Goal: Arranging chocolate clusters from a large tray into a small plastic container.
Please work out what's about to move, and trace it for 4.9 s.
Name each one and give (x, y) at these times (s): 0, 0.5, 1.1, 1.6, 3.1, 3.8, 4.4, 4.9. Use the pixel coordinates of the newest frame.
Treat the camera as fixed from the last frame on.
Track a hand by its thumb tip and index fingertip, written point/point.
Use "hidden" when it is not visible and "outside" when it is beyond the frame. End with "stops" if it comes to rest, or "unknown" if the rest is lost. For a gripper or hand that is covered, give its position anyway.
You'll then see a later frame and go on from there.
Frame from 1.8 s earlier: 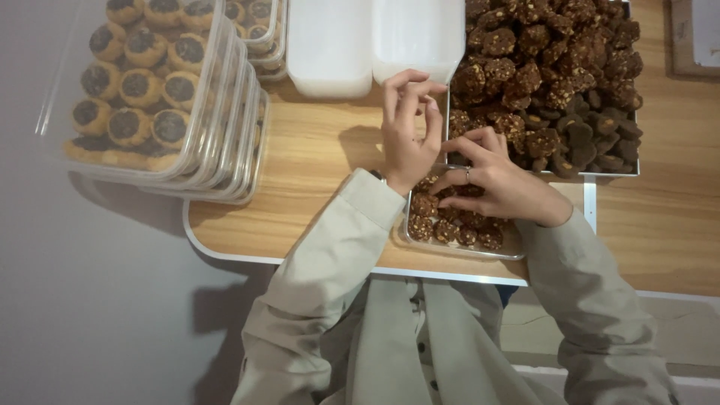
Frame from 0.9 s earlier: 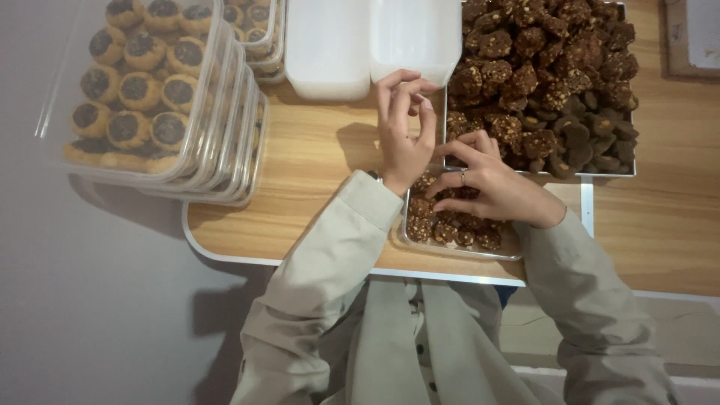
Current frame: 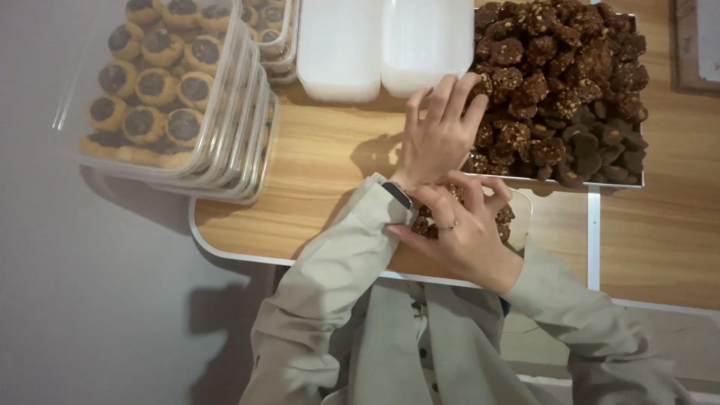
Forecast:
left hand: (474, 102)/(481, 100) (477, 102)/(486, 98) (505, 117)/(513, 118) (443, 103)/(459, 85) (439, 90)/(434, 82) (439, 90)/(435, 89) (427, 91)/(434, 89) (425, 93)/(432, 90)
right hand: (388, 227)/(413, 192) (385, 240)/(409, 203) (349, 313)/(332, 308) (425, 255)/(418, 232) (599, 94)/(601, 82) (666, 101)/(659, 101) (648, 95)/(644, 97) (650, 96)/(651, 96)

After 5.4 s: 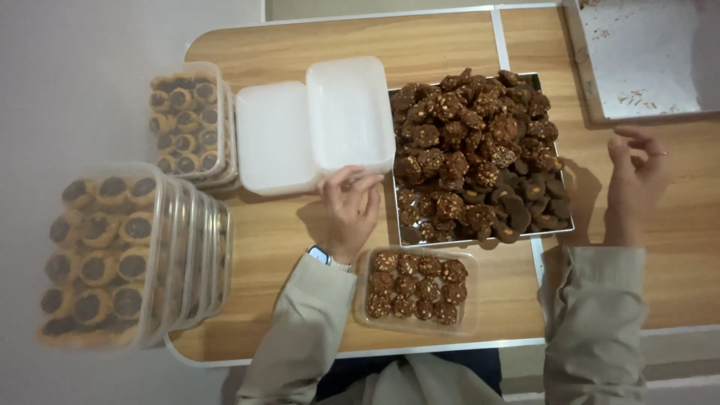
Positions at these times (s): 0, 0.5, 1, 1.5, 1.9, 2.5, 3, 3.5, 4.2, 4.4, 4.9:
small clear plastic container: (417, 289) (417, 289) (433, 295) (436, 291) (439, 288) (430, 281) (423, 281) stops
nutty chocolate cluster: (480, 217) (480, 217) (480, 217) (480, 217) (480, 217) (480, 217) (480, 217) (480, 217) (480, 217) (480, 217) (494, 207)
left hand: (379, 184)/(377, 180) (390, 291)/(375, 223) (415, 331)/(395, 244) (415, 326)/(404, 239) (420, 329)/(404, 238) (413, 325)/(385, 242) (370, 242)/(366, 213) (360, 226)/(359, 213) stops
right hand: (609, 143)/(614, 136) (495, 260)/(486, 201) (468, 261)/(465, 200) (466, 260)/(467, 200) (476, 245)/(482, 203) (497, 243)/(498, 204) (492, 220)/(487, 202) (479, 229)/(495, 207) (476, 224)/(496, 212) (478, 217)/(495, 210) (509, 202)/(510, 213)

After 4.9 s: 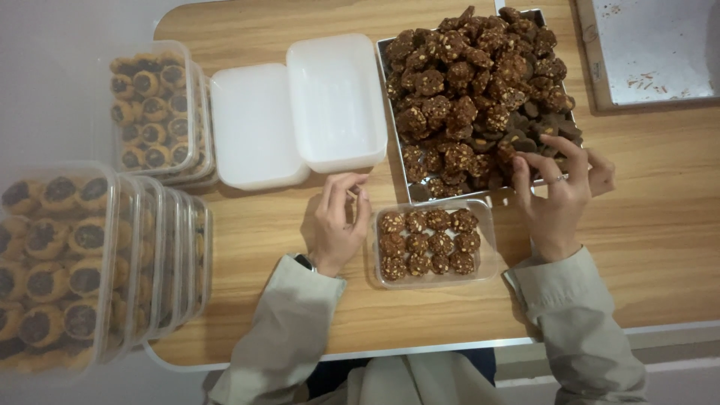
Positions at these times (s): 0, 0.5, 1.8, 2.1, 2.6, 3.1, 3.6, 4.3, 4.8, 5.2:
nutty chocolate cluster: (507, 155) (517, 148) (520, 146) (540, 153) (537, 173) (514, 173) (512, 177) (508, 183) (494, 196) (470, 192)
left hand: (365, 190)/(365, 178) (365, 190)/(365, 178) (371, 194)/(371, 179) (373, 195)/(372, 179) (371, 195)/(370, 176) (388, 187)/(383, 170) (393, 193)/(397, 185) (396, 196)/(399, 191) stops
right hand: (520, 151)/(522, 162) (535, 149)/(539, 164) (509, 157)/(539, 143) (530, 167)/(547, 150) (563, 184)/(518, 168) (538, 180)/(494, 175) (535, 181)/(488, 174) (531, 193)/(492, 173) (492, 220)/(490, 180) (455, 210)/(479, 180)

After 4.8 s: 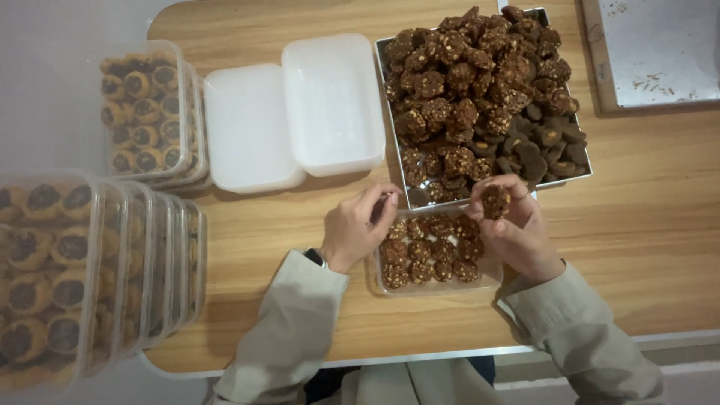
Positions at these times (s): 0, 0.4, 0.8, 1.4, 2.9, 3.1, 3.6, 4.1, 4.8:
nutty chocolate cluster: (495, 201) (471, 196) (448, 206) (448, 205) (476, 181) (509, 166) (508, 161) (507, 161) hidden
right hand: (494, 225)/(491, 184) (456, 214)/(480, 184) (448, 219)/(458, 193) (449, 219)/(458, 192) (468, 197)/(488, 172) (498, 176)/(526, 160) (497, 171)/(524, 152) (494, 176)/(500, 169) (423, 187)/(422, 180)

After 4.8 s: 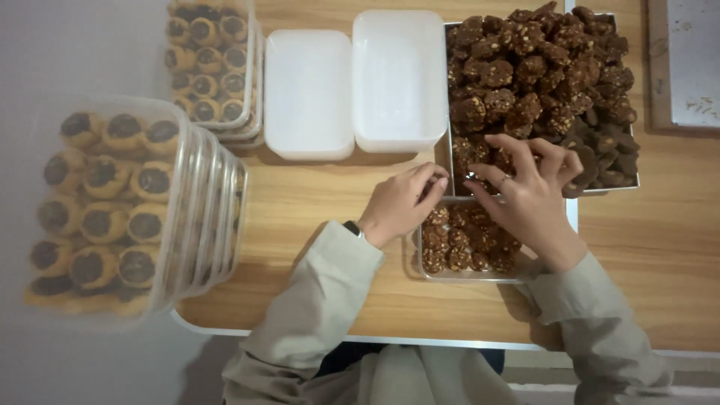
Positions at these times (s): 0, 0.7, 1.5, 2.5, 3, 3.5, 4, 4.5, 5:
nutty chocolate cluster: (470, 152) (470, 152) (470, 152) (472, 157) (478, 158) (469, 175) (459, 181) stops
left hand: (445, 182)/(447, 176) (444, 181)/(447, 176) (443, 180)/(446, 178) (445, 182)/(448, 175) (450, 187)/(451, 172) (455, 197)/(454, 161) (458, 202)/(458, 163) stops
right hand: (475, 175)/(478, 167) (483, 152)/(491, 166) (473, 167)/(458, 158) (476, 167)/(483, 153) (479, 166)/(491, 149) (468, 184)/(477, 163) (463, 191)/(471, 169) (469, 194)/(471, 167) (473, 186)/(466, 170)

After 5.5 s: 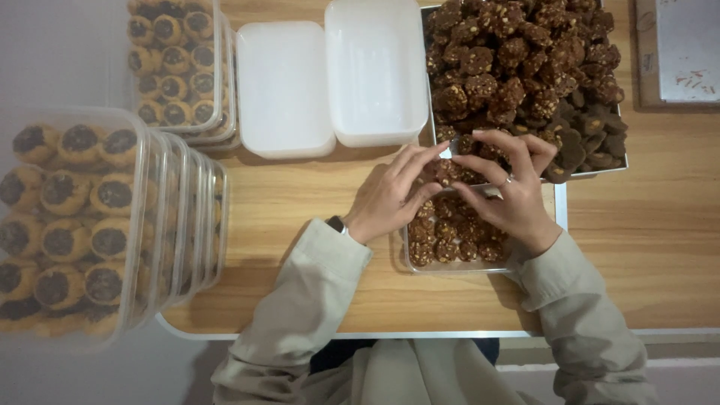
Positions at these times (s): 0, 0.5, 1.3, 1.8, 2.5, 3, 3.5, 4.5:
nutty chocolate cluster: (448, 171) (565, 129) (522, 154) (454, 201) (447, 207) stops
left hand: (442, 189)/(448, 148) (441, 184)/(444, 152) (440, 179)/(440, 155) (435, 181)/(439, 153) (437, 184)/(433, 152) stops
right hand: (454, 179)/(456, 159) (570, 146)/(542, 135) (517, 170)/(531, 141) (464, 207)/(464, 184) (453, 212)/(454, 199) (452, 213)/(454, 198) (447, 218)/(456, 197) (454, 213)/(456, 197)

